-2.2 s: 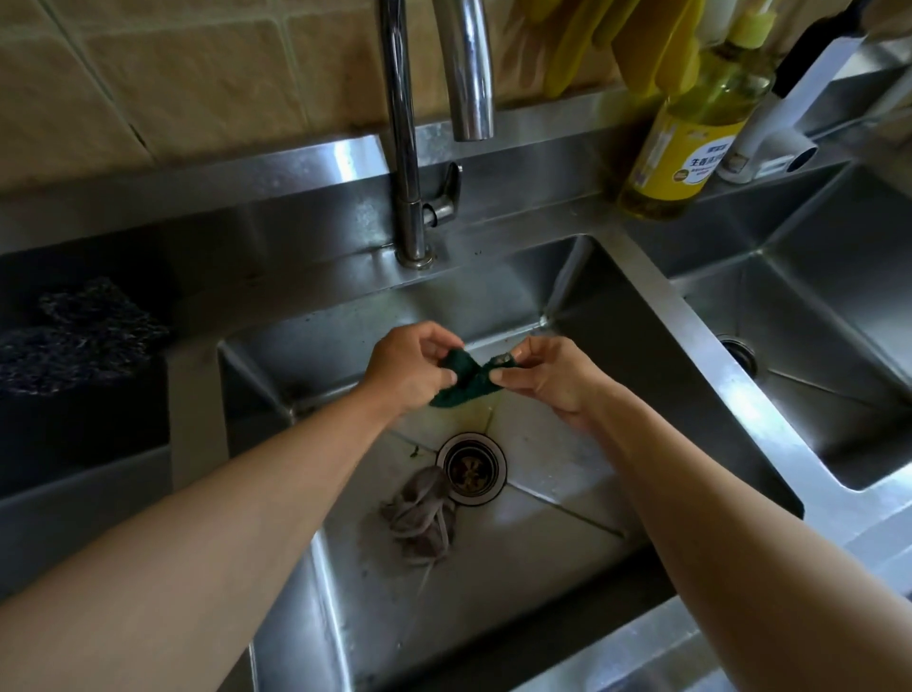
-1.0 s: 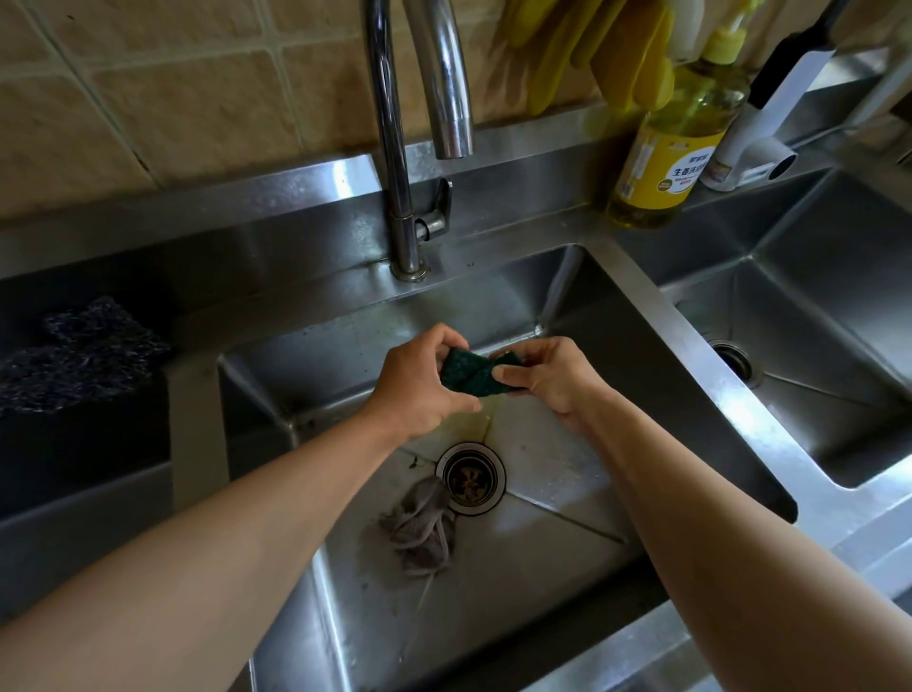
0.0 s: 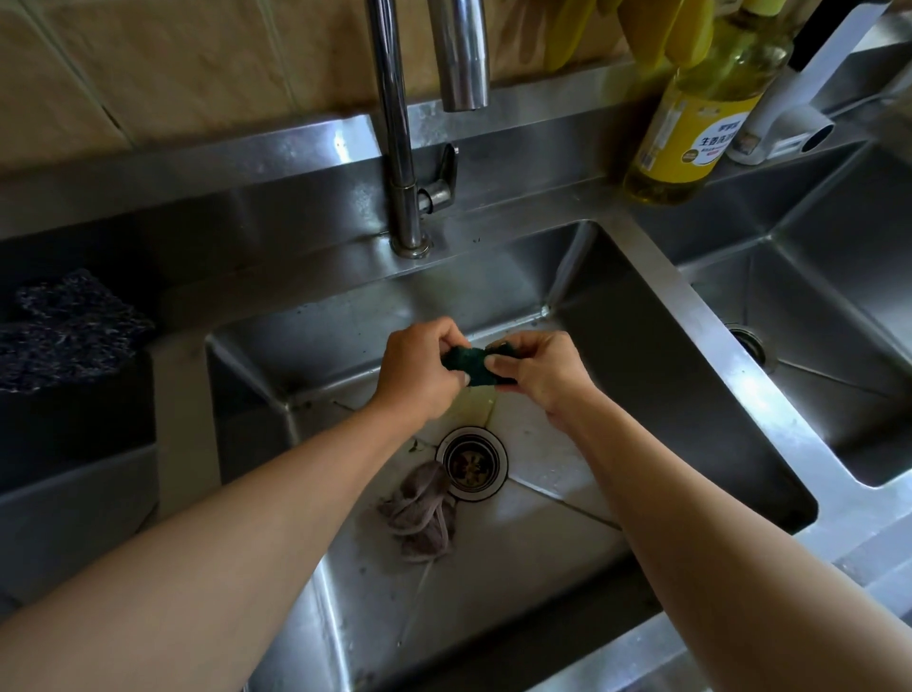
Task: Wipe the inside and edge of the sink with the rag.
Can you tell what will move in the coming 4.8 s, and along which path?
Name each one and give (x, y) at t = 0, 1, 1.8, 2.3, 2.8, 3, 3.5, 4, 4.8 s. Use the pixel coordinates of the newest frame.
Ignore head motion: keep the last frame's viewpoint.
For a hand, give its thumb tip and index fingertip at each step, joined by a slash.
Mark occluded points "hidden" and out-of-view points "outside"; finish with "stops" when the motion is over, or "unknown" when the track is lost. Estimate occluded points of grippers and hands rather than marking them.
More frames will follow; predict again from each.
green scouring pad: (477, 365) (313, 273) (318, 267) stops
gray-brown rag: (420, 511) (420, 511) (420, 511) (417, 516) (432, 452) (436, 430) (456, 402) (476, 381) (471, 377)
left hand: (464, 379)/(465, 354) (282, 303)/(282, 273) (357, 438)/(360, 417) (374, 481)/(377, 459) (414, 463)/(395, 428) (433, 385)/(429, 394) (436, 397)/(450, 371) (428, 363)/(421, 394) (448, 396)/(461, 352)
right hand: (483, 365)/(488, 358) (350, 265)/(347, 256) (413, 478)/(409, 457) (429, 506)/(428, 480) (456, 455)/(460, 437) (469, 436)/(475, 409) (487, 405)/(471, 335) (507, 364)/(504, 354) (500, 360)/(501, 358)

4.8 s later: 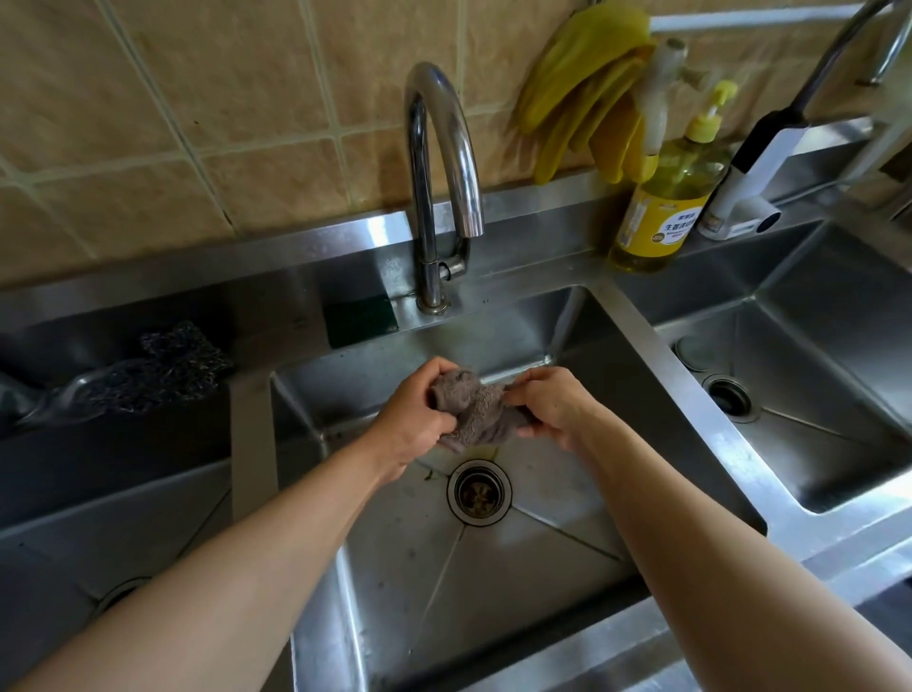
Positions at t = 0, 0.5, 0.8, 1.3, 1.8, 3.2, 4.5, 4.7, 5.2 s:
gray-brown rag: (476, 408) (471, 397) (478, 403) (494, 401) (498, 403) (504, 386) (496, 392) (505, 392) (506, 401)
left hand: (457, 422)/(468, 388) (466, 400)/(462, 393) (469, 405)/(478, 399) (481, 411)/(478, 394) (500, 414)/(489, 389) (501, 390)/(489, 375) (494, 405)/(483, 387) (501, 401)/(486, 380) (495, 408)/(495, 384)
right hand: (498, 396)/(500, 395) (490, 430)/(476, 371) (490, 399)/(491, 397) (507, 400)/(503, 388) (511, 392)/(511, 390) (515, 368)/(500, 382) (507, 363)/(496, 390) (519, 373)/(498, 395) (513, 385)/(504, 394)

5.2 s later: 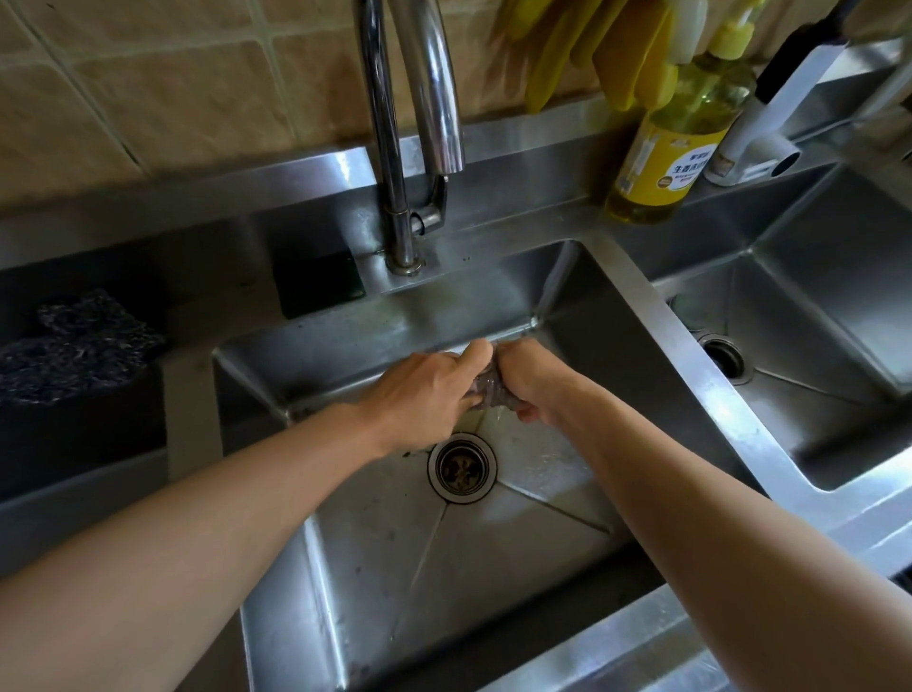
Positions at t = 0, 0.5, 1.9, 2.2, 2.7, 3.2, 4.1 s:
gray-brown rag: (493, 382) (483, 400) (331, 399) (290, 387) (219, 356) (229, 318) (202, 340)
left hand: (479, 389)/(479, 361) (453, 412)/(470, 379) (314, 423)/(312, 385) (265, 392)/(245, 393) (170, 359)/(172, 334) (144, 359)/(151, 342) (111, 381)/(110, 362)
right hand: (500, 360)/(489, 372) (491, 373)/(479, 385) (376, 378)/(353, 376) (325, 377)/(295, 347) (242, 342)/(231, 318) (219, 322)/(238, 293) (203, 336)/(194, 325)

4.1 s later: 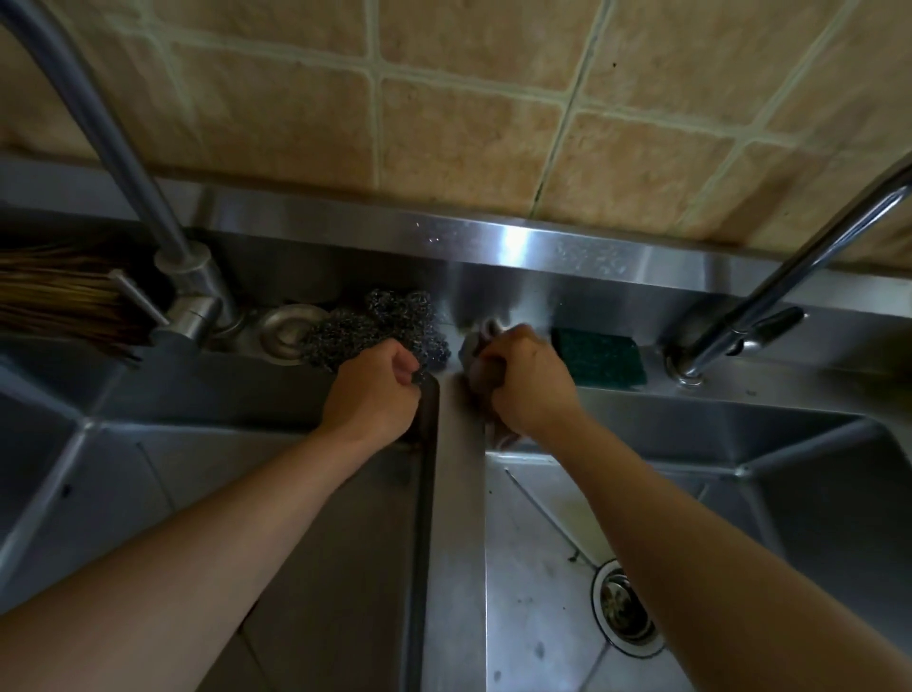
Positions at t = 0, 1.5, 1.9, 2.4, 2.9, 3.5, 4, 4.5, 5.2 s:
gray-brown rag: (487, 374) (509, 411) (466, 446) (458, 477) (445, 629) outside outside outside outside
left hand: (409, 383)/(418, 366) (415, 407)/(427, 344) (396, 447)/(413, 388) (383, 529)/(401, 488) (357, 646)/(376, 568) outside outside outside outside
right hand: (495, 372)/(482, 355) (513, 409)/(512, 380) (471, 458)/(451, 413) (462, 484)/(449, 426) (455, 644)/(422, 593) outside outside outside outside

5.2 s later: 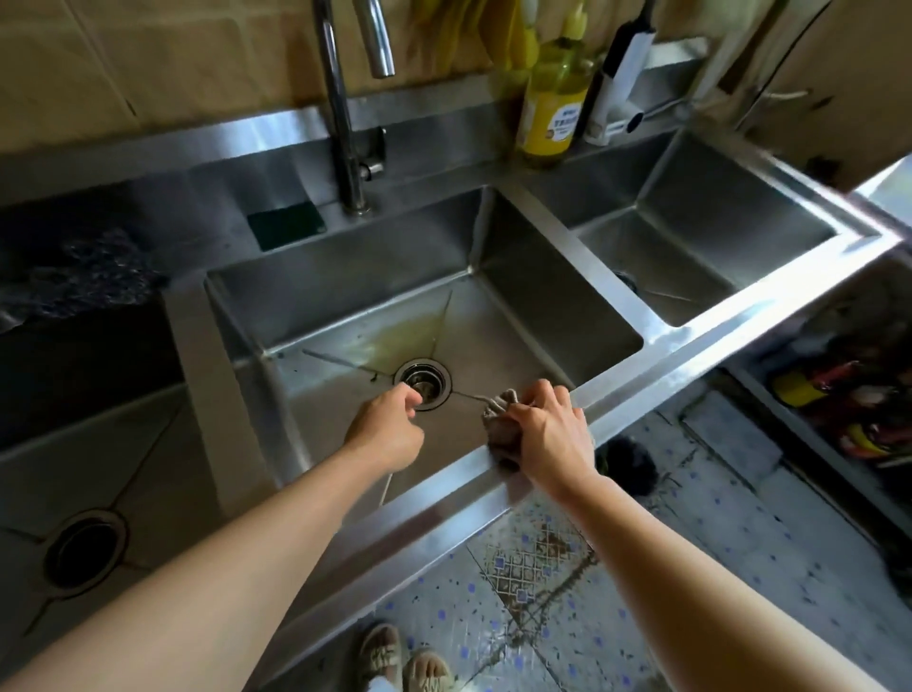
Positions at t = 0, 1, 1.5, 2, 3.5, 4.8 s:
gray-brown rag: (507, 425) (628, 291) (564, 237) (511, 196) (417, 194) (405, 246)
left hand: (405, 427)/(417, 396) (573, 300)/(571, 281) (518, 235)/(514, 216) (479, 211)/(475, 193) (385, 233)/(374, 215) (384, 248)/(381, 233)
right hand: (501, 435)/(498, 407) (630, 321)/(619, 282) (560, 246)/(559, 214) (511, 204)/(508, 169) (427, 195)/(406, 184) (405, 235)/(384, 230)

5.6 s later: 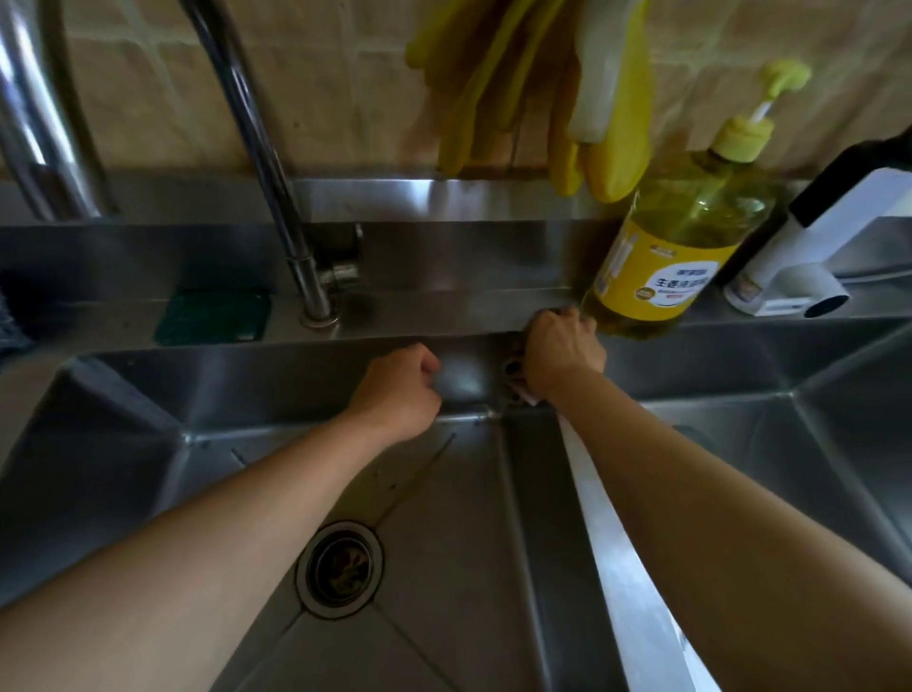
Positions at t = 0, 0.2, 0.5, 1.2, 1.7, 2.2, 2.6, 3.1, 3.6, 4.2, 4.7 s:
gray-brown rag: (523, 374) (544, 401) (590, 496) outside outside (478, 540) (489, 423) (456, 443) (370, 567) (466, 430) (354, 509)
left hand: (425, 389)/(438, 363) (457, 420)/(471, 397) (498, 507)/(508, 465) outside/(524, 675) outside/(277, 631) (309, 545)/(329, 499) (366, 459)/(381, 431) (359, 471)/(374, 445) (319, 495)/(337, 467) (348, 458)/(365, 436) (315, 488)/(329, 465)
right hand: (524, 363)/(541, 325) (541, 414)/(564, 363) (578, 528)/(597, 472) outside (493, 690)/(485, 619) (484, 513)/(479, 516) (492, 428)/(494, 398) (446, 455)/(457, 426) (385, 544)/(363, 533) (472, 428)/(474, 409) (350, 507)/(343, 497)

